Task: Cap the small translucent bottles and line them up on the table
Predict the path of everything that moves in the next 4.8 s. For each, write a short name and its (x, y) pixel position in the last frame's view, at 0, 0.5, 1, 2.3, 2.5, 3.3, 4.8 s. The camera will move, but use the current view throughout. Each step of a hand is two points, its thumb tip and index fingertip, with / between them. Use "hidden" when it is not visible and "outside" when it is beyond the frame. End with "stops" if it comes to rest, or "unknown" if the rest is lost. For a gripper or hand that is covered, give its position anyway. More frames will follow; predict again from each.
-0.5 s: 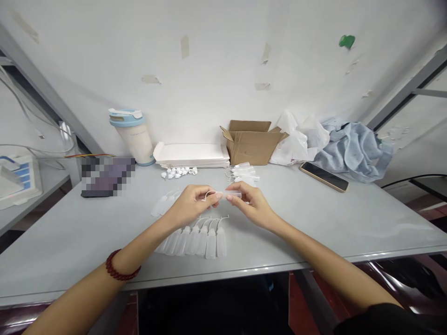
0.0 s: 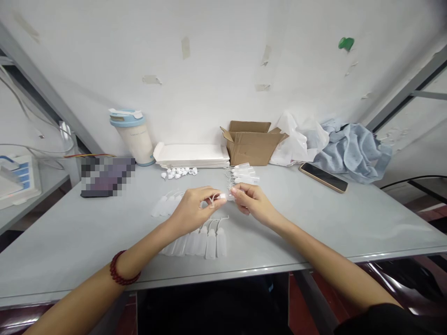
small translucent bottle with white cap: (229, 196) (229, 197) (230, 199) (229, 204) (228, 197) (240, 201) (245, 193)
small translucent bottle: (221, 242) (221, 242) (221, 242) (221, 242) (221, 242) (221, 242) (227, 220)
left hand: (225, 198)/(223, 205) (224, 198)/(220, 212) (227, 202)/(224, 207) (225, 209)/(215, 215) (211, 197)/(214, 196) (170, 175)/(173, 172) (195, 180)/(194, 178)
right hand: (231, 189)/(234, 200) (230, 194)/(227, 198) (231, 190)/(244, 204) (227, 195)/(232, 206) (231, 191)/(235, 196) (245, 190)/(245, 190) (226, 218)/(236, 221)

